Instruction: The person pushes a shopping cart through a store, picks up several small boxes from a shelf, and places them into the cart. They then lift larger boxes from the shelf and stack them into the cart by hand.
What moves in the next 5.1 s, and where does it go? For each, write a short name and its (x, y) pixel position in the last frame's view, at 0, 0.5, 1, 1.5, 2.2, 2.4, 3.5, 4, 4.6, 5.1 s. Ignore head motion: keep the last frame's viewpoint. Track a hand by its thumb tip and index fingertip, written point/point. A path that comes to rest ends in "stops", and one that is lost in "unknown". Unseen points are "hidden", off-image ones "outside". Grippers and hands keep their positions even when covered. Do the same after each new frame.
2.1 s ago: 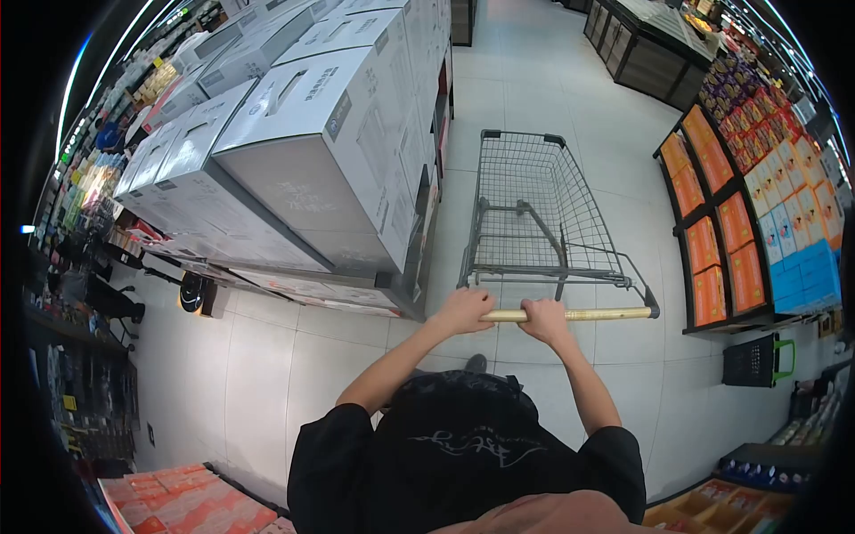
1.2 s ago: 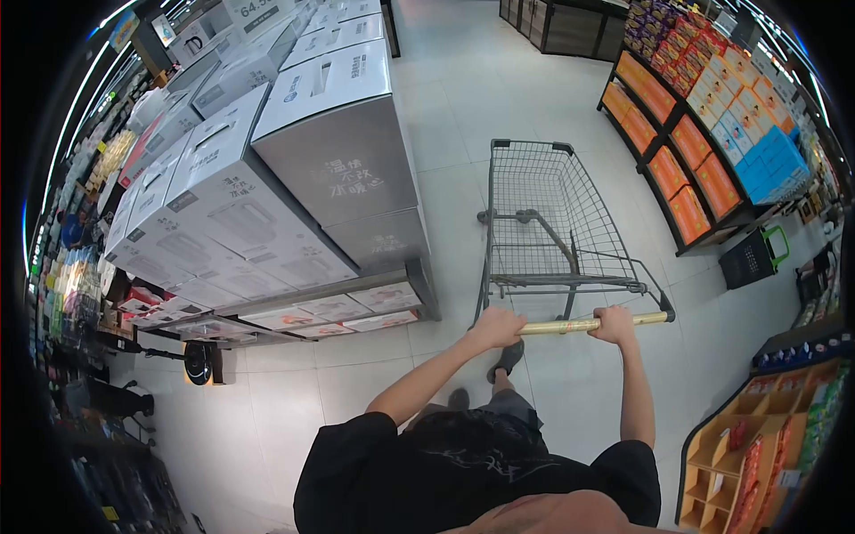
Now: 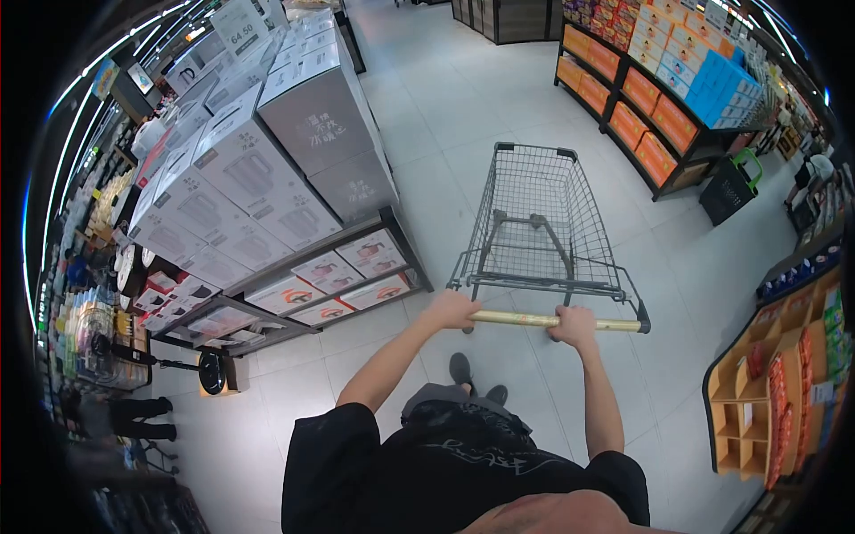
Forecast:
wire shopping cart with yellow handle: (541, 234) (527, 267) (470, 294) (441, 342) (415, 413) (402, 421) (327, 421) (317, 444) (317, 458) (270, 432)
left hand: (472, 322)/(470, 311) (458, 360)/(458, 349) (411, 372)/(415, 362) (380, 391)/(383, 382) (354, 440)/(358, 431) (348, 450)/(350, 441) (283, 452)/(285, 447) (282, 452)/(286, 447) (279, 468)/(280, 461) (233, 448)/(239, 447)
right hand: (551, 328)/(562, 321) (538, 371)/(551, 363) (460, 389)/(467, 389) (422, 416)/(427, 420) (398, 467)/(401, 471) (388, 478)/(390, 482) (313, 483)/(314, 487) (316, 485)/(317, 487) (308, 498)/(307, 500) (249, 465)/(251, 461)

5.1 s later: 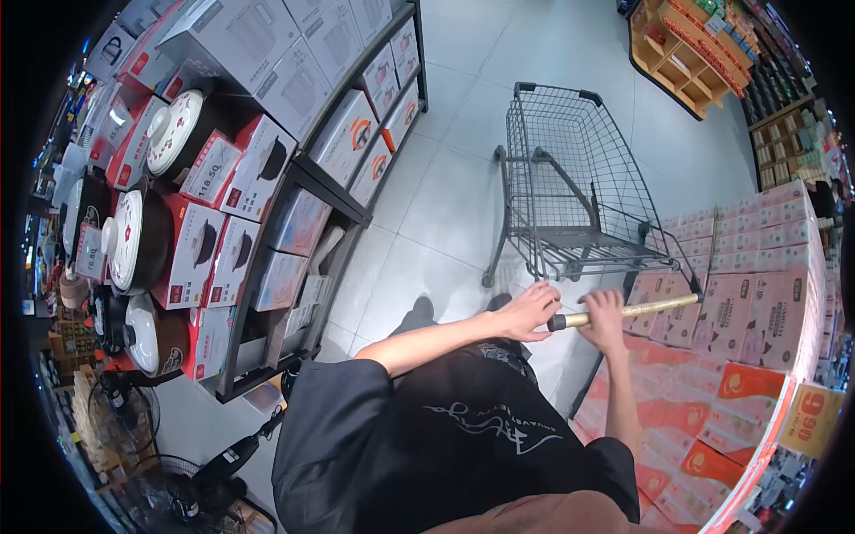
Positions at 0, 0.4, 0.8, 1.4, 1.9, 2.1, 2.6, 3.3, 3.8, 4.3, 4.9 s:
wire shopping cart with yellow handle: (577, 194) (560, 214) (561, 262) (571, 282) (558, 266) (545, 249) (538, 219) (549, 192) (553, 173) (538, 167) (522, 192)
left hand: (550, 333)/(560, 308) (431, 314)/(422, 306) (431, 341)/(420, 334) (494, 291)/(511, 280) (488, 314)/(503, 293) (488, 310)/(507, 283) (423, 275)/(418, 260) (472, 307)/(470, 284) (446, 270)/(448, 246) (455, 299)/(450, 276) (431, 330)/(421, 316)
right hand: (581, 323)/(585, 302) (516, 360)/(528, 354) (502, 420)/(517, 403) (540, 422)/(554, 423) (576, 410)/(587, 409) (618, 389)/(635, 389) (494, 309)/(517, 291) (496, 313)/(528, 296) (505, 317)/(526, 291) (530, 314)/(548, 290) (521, 341)/(525, 321)

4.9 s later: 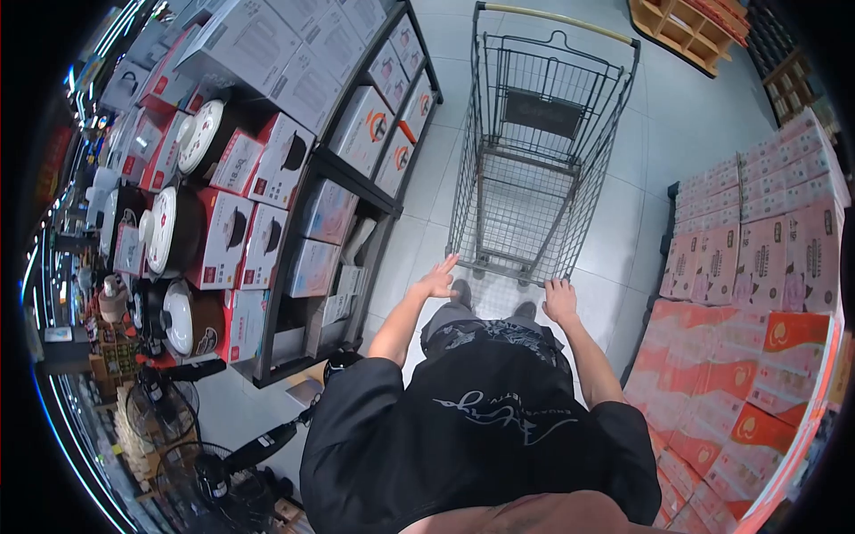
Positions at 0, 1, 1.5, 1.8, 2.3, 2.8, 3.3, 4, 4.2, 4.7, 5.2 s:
small white-grey box with handle: (311, 268) (311, 268) (313, 265) (312, 264) (311, 261) (310, 269) (333, 276) (329, 276) (353, 255) (369, 242) (375, 242)
left hand: (456, 297)/(446, 286) (346, 306)/(323, 303) (318, 278)/(307, 278) (316, 279)/(305, 274) (315, 279)/(307, 277) (316, 291)/(294, 278) (332, 307)/(314, 279) (330, 296)/(307, 270) (329, 298)/(318, 293) (304, 255)/(296, 250) (307, 266)/(298, 267)
right hand: (546, 302)/(548, 282) (536, 325)/(541, 294) (479, 311)/(489, 282) (480, 318)/(493, 292) (470, 312)/(484, 292) (449, 302)/(459, 286) (370, 285)/(348, 252) (379, 284)/(352, 247) (384, 272)/(369, 233) (386, 268)/(387, 229) (392, 273)/(397, 232)

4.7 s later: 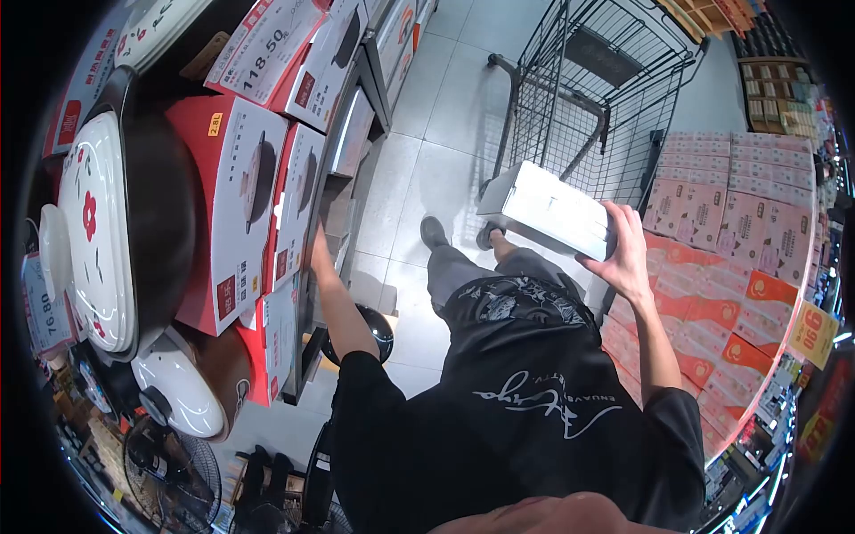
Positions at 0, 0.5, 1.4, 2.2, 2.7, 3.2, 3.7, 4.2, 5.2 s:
small white-grey box with handle: (550, 214) (563, 214) (559, 206) (610, 187) (681, 141) (621, 110) (574, 82) (573, 70) (584, 87)
small white-grey box with handle: hidden hidden hidden (356, 260) (484, 171) (565, 158) (578, 172) (599, 148) (689, 146)
left hand: (316, 212)/(294, 205) (313, 225)/(294, 228) (314, 252)/(298, 257) (373, 287)/(337, 287) (490, 213)/(447, 198) (577, 203)/(542, 182) (604, 222)/(578, 206) (627, 200)/(607, 175) (675, 185)/(673, 135)
right hand: (589, 255)/(605, 205) (593, 261)/(615, 210) (595, 250)/(613, 199) (643, 235)/(665, 189) (700, 179)/(715, 148) (635, 94)/(623, 86) (584, 62)/(572, 58) (586, 67)/(571, 50) (707, 188)/(722, 165)

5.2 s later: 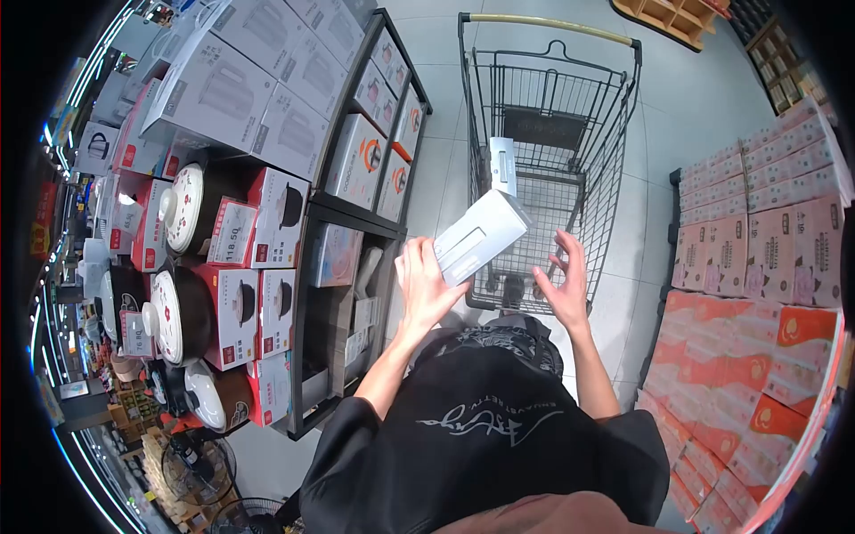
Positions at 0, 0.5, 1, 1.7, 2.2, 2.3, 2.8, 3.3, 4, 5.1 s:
wire shopping cart with yellow handle: (541, 174) (541, 174) (541, 174) (557, 181) (554, 183) (556, 184) (557, 184) (560, 186) stops
small white-grey box with handle: (478, 238) (545, 242) (552, 241) (574, 220) (562, 209) (559, 208) (537, 193) (536, 181) (526, 178) (541, 180)
left hand: (464, 281)/(434, 242) (526, 279)/(526, 247) (546, 295)/(548, 266) (495, 327)/(483, 302) (509, 340)/(494, 318) (510, 342)/(497, 323) (498, 335)/(487, 320) (498, 330)/(488, 323) stops
right hand: (539, 266)/(560, 231) (545, 261)/(552, 247) (554, 259)/(575, 257) (565, 214)/(598, 193) (547, 199)/(576, 185) (542, 198)/(572, 184) (522, 187)/(549, 172) (520, 172)/(546, 157) (487, 165)/(519, 138) (500, 169)/(529, 144)

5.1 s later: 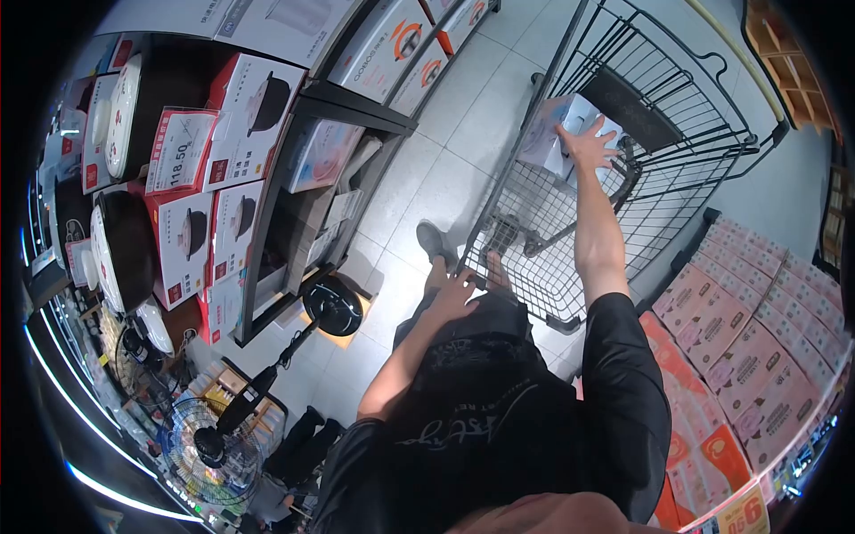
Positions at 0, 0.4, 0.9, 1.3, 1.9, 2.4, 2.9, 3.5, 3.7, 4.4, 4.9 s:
wire shopping cart with yellow handle: (608, 167) (603, 168) (590, 169) (589, 169) (586, 167) (588, 166) (593, 160) stops
small white-grey box with handle: (553, 133) (543, 118) (542, 126) stops
small white-grey box with handle: (592, 151) (571, 137) (574, 142) (577, 142) (564, 131) (571, 140) stops
small white box with pink-blue print: (322, 155) (322, 155) (322, 155) (322, 155) (322, 155) (322, 155) (322, 155) (329, 146) (330, 143) (333, 138) (324, 189)
left hand: (477, 304)/(469, 293) (477, 303)/(469, 294) (477, 301)/(468, 294) (475, 302)/(470, 292) (474, 304)/(469, 294) (471, 309)/(468, 297) (329, 214)/(308, 214) (312, 173)/(302, 173) (311, 170)/(303, 169) (318, 164)/(309, 160) (318, 222)/(291, 210)
right hand: (558, 129)/(606, 118) (554, 127)/(599, 114) (565, 156)/(608, 142) (568, 162)/(578, 160) (554, 153)/(573, 149) (558, 172)/(587, 171) (539, 254)/(568, 245) (501, 299)/(526, 292) (497, 298)/(520, 291) (490, 310)/(511, 305) (482, 286)/(493, 275)

